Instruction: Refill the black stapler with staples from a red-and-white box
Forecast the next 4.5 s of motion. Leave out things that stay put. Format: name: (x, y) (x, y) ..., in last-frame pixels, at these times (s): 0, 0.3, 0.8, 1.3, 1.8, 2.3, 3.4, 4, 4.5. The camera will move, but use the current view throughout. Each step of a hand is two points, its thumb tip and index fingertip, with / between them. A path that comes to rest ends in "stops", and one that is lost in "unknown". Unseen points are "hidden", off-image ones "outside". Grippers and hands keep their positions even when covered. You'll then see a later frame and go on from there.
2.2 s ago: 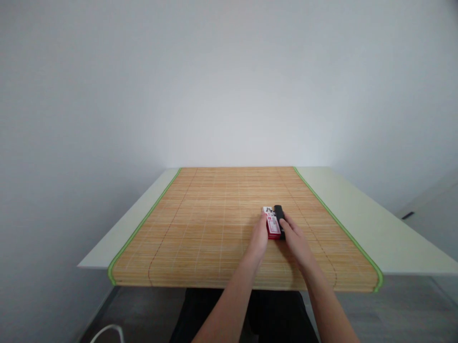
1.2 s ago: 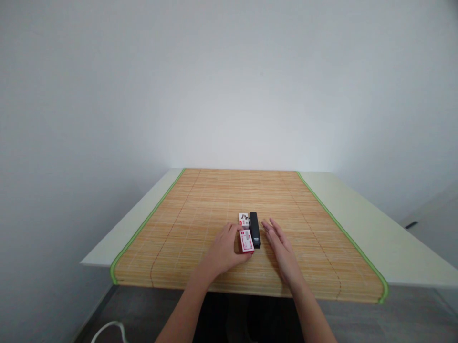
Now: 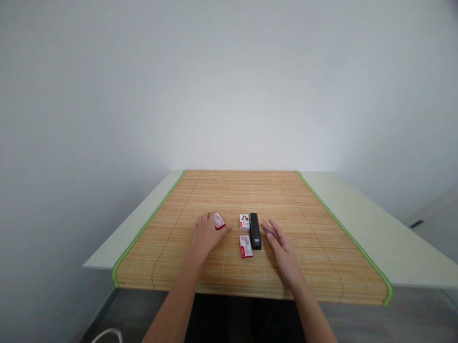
black stapler: (255, 231) (255, 231) (255, 231) (255, 231) (254, 229) (247, 226) (258, 226) stops
small white printed box: (245, 221) (245, 221) (238, 217) (231, 212) (226, 210) stops
left hand: (228, 225)/(216, 214) (221, 222)/(221, 209) (245, 222)/(244, 209) (230, 220)/(219, 207) (223, 219)/(226, 211) (237, 233)/(234, 222) (236, 233)/(233, 225) (247, 242)/(233, 238) (243, 257)/(243, 246)
right hand: (270, 233)/(270, 220) (263, 236)/(267, 220) (260, 238)/(267, 221) (257, 238)/(265, 222) (254, 239)/(256, 230) (257, 233)/(249, 225) (285, 222)/(283, 216) (304, 224)/(299, 222) (264, 256)/(261, 245)

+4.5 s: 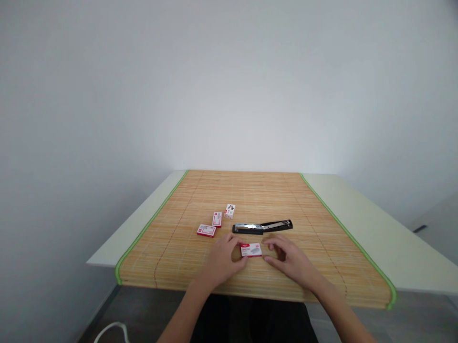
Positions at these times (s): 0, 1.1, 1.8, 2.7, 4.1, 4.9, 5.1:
red-and-white staple box: (251, 250) (251, 251) (253, 251) (253, 251) (235, 251) (252, 252) (248, 253)
left hand: (246, 258)/(246, 248) (238, 258)/(236, 248) (235, 257)/(232, 240) (232, 237)/(238, 228) (237, 260)/(235, 249) (233, 259)/(232, 250) (237, 260)/(238, 250)
right hand: (267, 258)/(264, 247) (262, 259)/(258, 249) (264, 258)/(261, 243) (243, 221)/(242, 227) (237, 253)/(240, 251) (263, 258)/(260, 250) (258, 260)/(255, 252)

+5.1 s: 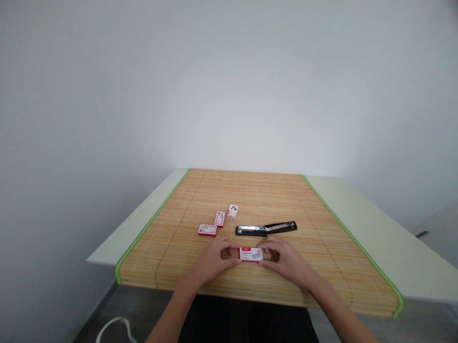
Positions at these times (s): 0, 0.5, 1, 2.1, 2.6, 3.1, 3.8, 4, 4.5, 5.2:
black stapler: (266, 229) (266, 229) (266, 230) (255, 228) stops
red-and-white staple box: (251, 254) (251, 254) (250, 253) (250, 253) (250, 253) (250, 253) (250, 253) (250, 253) (252, 255) (198, 219)
red-and-white staple box: (208, 230) (208, 230) (208, 230) (208, 230) (199, 229) (169, 235) (173, 234) (175, 233) (180, 231) (180, 231)
small white printed box: (233, 211) (233, 211) (233, 211) (233, 211) (232, 209) (195, 206) stops
left hand: (240, 261)/(241, 251) (241, 263)/(243, 252) (240, 236)/(240, 225) (238, 233)/(240, 225) (232, 220)/(237, 209) (196, 211)/(199, 202) (201, 220)/(201, 206) (200, 220)/(201, 206) (251, 264)/(259, 253) (202, 216)/(200, 215)
right hand: (261, 262)/(259, 254) (260, 264)/(258, 250) (294, 232)/(288, 221) (260, 231)/(258, 225) stops

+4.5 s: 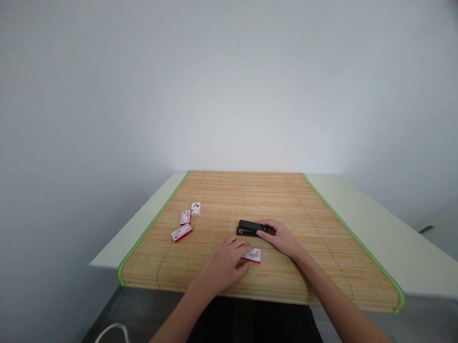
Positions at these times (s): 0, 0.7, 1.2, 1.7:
black stapler: (253, 229) (254, 228) (247, 230) (211, 225)
red-and-white staple box: (252, 255) (198, 221) (195, 224) (195, 224)
left hand: (251, 264)/(258, 253) (201, 217)/(200, 217) (207, 247)/(212, 246) (201, 247)/(202, 253)
right hand: (260, 233)/(257, 225) (260, 233)/(257, 226) (245, 246)/(246, 219) (207, 244)/(211, 210)

